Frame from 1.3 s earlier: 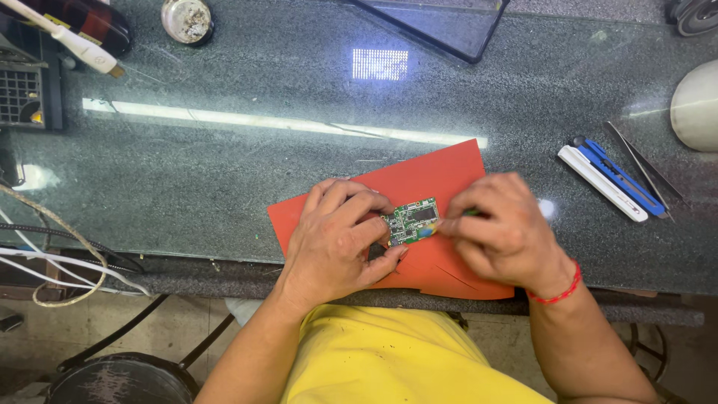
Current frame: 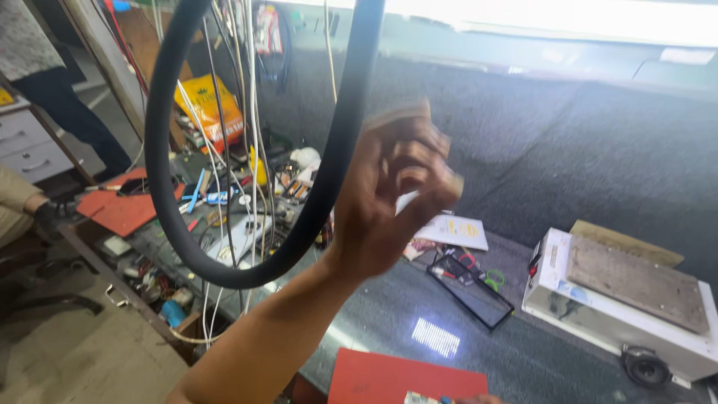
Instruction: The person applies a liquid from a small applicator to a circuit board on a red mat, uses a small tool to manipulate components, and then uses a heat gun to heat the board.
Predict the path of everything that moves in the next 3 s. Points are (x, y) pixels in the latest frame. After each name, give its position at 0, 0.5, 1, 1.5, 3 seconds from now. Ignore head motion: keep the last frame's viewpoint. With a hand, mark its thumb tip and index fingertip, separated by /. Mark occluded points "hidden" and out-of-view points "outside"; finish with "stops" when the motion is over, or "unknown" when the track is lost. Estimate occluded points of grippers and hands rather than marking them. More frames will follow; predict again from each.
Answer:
small green circuit board: (421, 398) (421, 398) (421, 398) (421, 398) (463, 393)
black heat gun with hose: (361, 67) outside outside (304, 247) (455, 318)
small thin hand tool: (448, 400) (455, 380) (465, 356) (477, 324) hidden
left hand: (452, 199)/(433, 148) (442, 125)/(424, 96) (382, 119)/(355, 100) (306, 182)/(262, 173) (467, 300)/(464, 304)

